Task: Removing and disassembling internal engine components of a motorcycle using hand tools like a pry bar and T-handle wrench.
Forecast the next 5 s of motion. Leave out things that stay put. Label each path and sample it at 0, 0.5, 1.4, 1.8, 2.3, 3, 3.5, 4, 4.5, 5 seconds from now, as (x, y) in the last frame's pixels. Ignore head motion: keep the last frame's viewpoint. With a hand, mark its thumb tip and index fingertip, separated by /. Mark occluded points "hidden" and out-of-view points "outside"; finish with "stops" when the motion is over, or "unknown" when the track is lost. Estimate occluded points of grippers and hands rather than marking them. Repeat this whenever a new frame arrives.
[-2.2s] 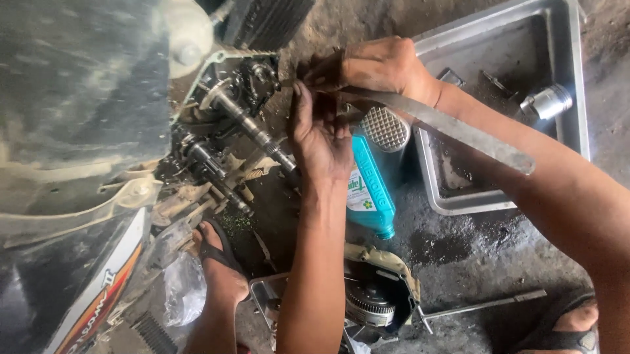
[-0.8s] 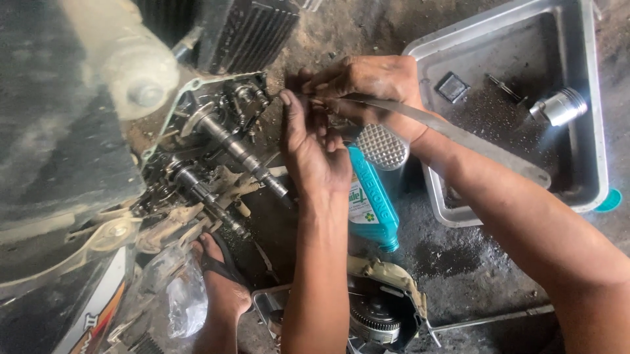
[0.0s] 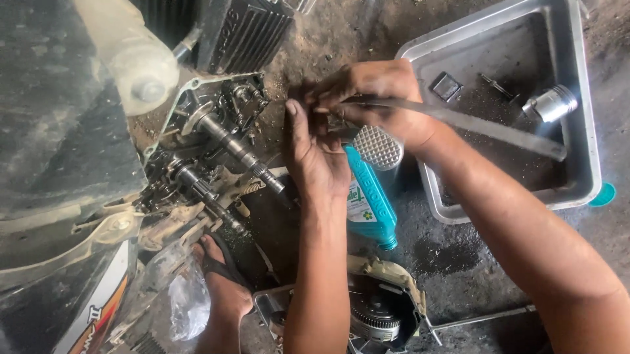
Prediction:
flat metal hacksaw blade scraper: (425, 109) (417, 104) (420, 70) (418, 97) (410, 101) (405, 102) (404, 107) (403, 100) (409, 108) (404, 100)
left hand: (291, 109)/(302, 80) (281, 102)/(294, 73) (289, 113)/(306, 86) (281, 109)/(289, 74) (290, 101)/(297, 79) (287, 89)/(291, 74) (283, 89)/(294, 75) (293, 102)/(304, 108) (288, 89)/(292, 79) (278, 92)/(284, 76)
right hand: (327, 110)/(325, 105) (314, 102)/(313, 94) (317, 103)/(315, 99) (316, 108)/(313, 99) (327, 105)/(327, 99) (321, 101)/(330, 101) (324, 104)/(326, 102) (311, 109)/(317, 106) (313, 107)/(326, 102) (311, 106)/(322, 102)

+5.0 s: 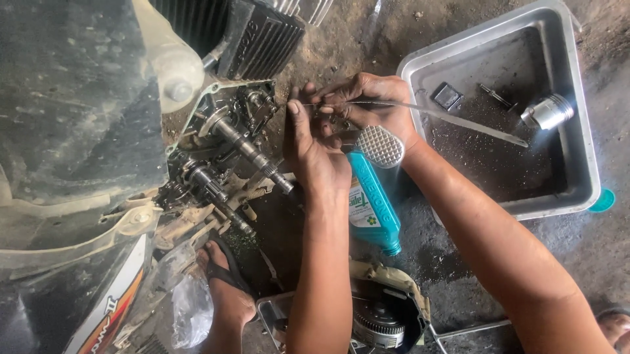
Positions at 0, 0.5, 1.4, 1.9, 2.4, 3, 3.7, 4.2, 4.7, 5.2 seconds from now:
flat metal hacksaw blade scraper: (408, 106) (407, 107) (410, 108) (407, 111) (417, 115) (421, 128) (414, 119) (409, 118) (412, 124) (422, 117)
left hand: (291, 98)/(295, 84) (290, 96)/(298, 83) (285, 104)/(295, 85) (288, 103)/(295, 86) (286, 122)/(300, 90) (285, 117)/(308, 103) (283, 123)/(302, 118) (279, 122)/(290, 94) (272, 121)/(299, 110) (294, 126)/(315, 128)
right hand: (321, 111)/(331, 107) (320, 106)/(331, 105) (319, 110)/(323, 106) (318, 115)/(326, 111) (322, 127)/(322, 119) (339, 131)/(336, 130) (317, 131)/(325, 133) (317, 127)/(324, 129) (317, 134)/(326, 133) (327, 124)/(328, 123)

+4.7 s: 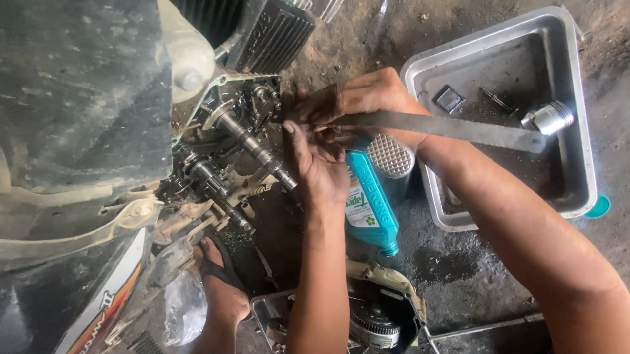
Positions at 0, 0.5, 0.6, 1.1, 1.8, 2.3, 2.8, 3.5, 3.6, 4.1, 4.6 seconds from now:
flat metal hacksaw blade scraper: (418, 123) (427, 117) (423, 114) (404, 123) (374, 130) (364, 133) (306, 137) (301, 125) (299, 122) (295, 116) (296, 114)
left hand: (276, 116)/(304, 105) (297, 122)/(318, 125) (295, 117)/(315, 122) (309, 105)/(316, 100) (334, 100)/(339, 102) (327, 133)/(320, 126) (314, 144)/(318, 140) (308, 127)/(322, 120) (308, 124)/(327, 123) (305, 114)/(324, 118) (306, 113)/(326, 117)
right hand: (322, 130)/(331, 130) (332, 121)/(332, 120) (328, 122)/(331, 116) (332, 119)/(339, 113) (389, 144)/(376, 120) (373, 183)/(367, 202) (320, 160)/(312, 162) (315, 139)/(315, 157) (315, 141)/(314, 159) (316, 143)/(316, 160) (316, 136)/(317, 153)

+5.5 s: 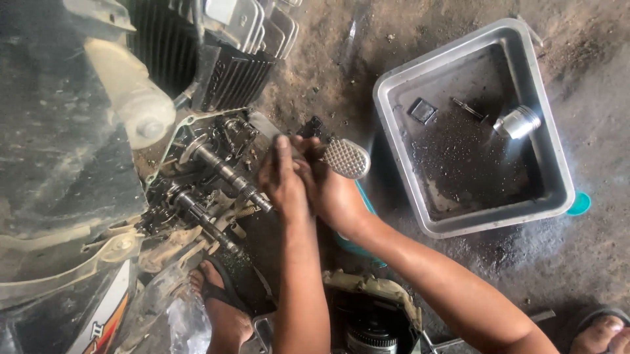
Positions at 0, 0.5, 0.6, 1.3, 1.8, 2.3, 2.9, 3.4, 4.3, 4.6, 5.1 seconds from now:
flat metal hacksaw blade scraper: (273, 134) (282, 137) (280, 138) (275, 136) (275, 133) (274, 133) (274, 126) (274, 135) (264, 122) (275, 129) (274, 134)
left hand: (281, 136)/(300, 135) (292, 142)/(309, 138) (288, 140)/(305, 136) (281, 135)/(301, 134) (282, 132)/(301, 132) (286, 137)/(307, 148) (283, 131)/(299, 129) (286, 138)/(307, 137) (274, 128)/(296, 125) (298, 129)/(315, 134) (285, 140)/(307, 141)
right hand: (292, 150)/(297, 161) (310, 164)/(311, 174) (314, 163)/(314, 173) (306, 166)/(307, 179) (307, 164)/(308, 179) (307, 159)/(309, 176) (301, 155)/(305, 177) (298, 157)/(303, 181) (291, 160)/(295, 163) (290, 156)/(291, 154) (292, 155)/(295, 156)

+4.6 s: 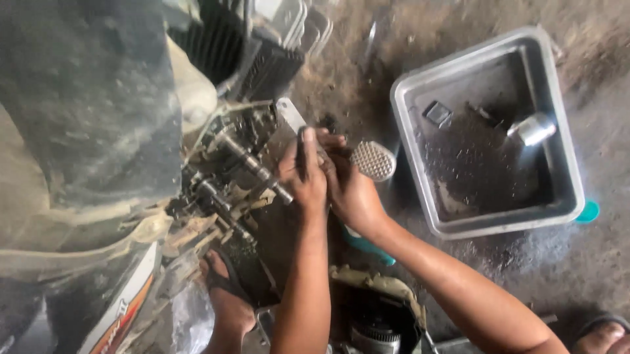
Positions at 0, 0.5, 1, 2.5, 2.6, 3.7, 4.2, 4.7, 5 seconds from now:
left hand: (321, 123)/(335, 129) (305, 134)/(326, 136) (299, 129)/(320, 130) (308, 136)/(325, 143) (308, 135)/(324, 141) (306, 132)/(325, 142) (302, 126)/(318, 127) (310, 131)/(331, 142) (300, 125)/(321, 138)
right hand: (312, 150)/(310, 148) (313, 149)/(314, 150) (317, 149)/(317, 154) (315, 152)/(317, 167) (314, 150)/(316, 166) (314, 151)/(317, 174) (316, 150)/(313, 158) (319, 159)/(316, 167) (311, 152)/(309, 163)

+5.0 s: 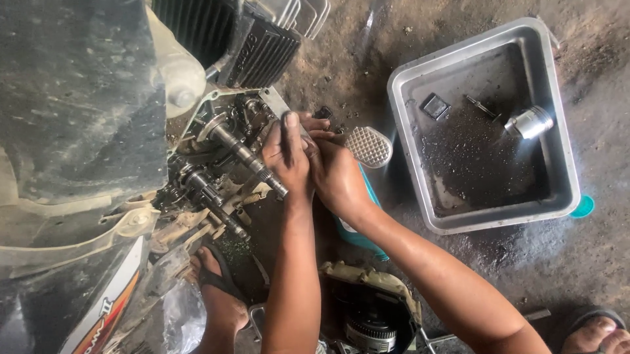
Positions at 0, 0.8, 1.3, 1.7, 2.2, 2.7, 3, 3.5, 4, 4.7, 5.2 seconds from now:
flat metal hacksaw blade scraper: (281, 109) (287, 115) (289, 117) (288, 114) (288, 112) (290, 105) (291, 112) (285, 114) (300, 111) (293, 123) (368, 86)
left hand: (293, 116)/(315, 129) (296, 122)/(316, 132) (310, 116)/(328, 125) (301, 119)/(322, 126) (298, 113)/(321, 131) (297, 108)/(319, 122) (298, 116)/(319, 125) (299, 117)/(321, 118) (313, 116)/(325, 126) (309, 124)/(321, 122) (329, 109)/(332, 89)
right hand: (305, 145)/(303, 156) (309, 146)/(306, 157) (310, 144)/(306, 154) (312, 144)/(308, 163) (312, 145)/(310, 160) (309, 130)/(307, 134) (312, 142)/(309, 149) (307, 140)/(305, 154) (310, 149)/(308, 159) (314, 160)/(317, 172) (405, 129)/(399, 126)

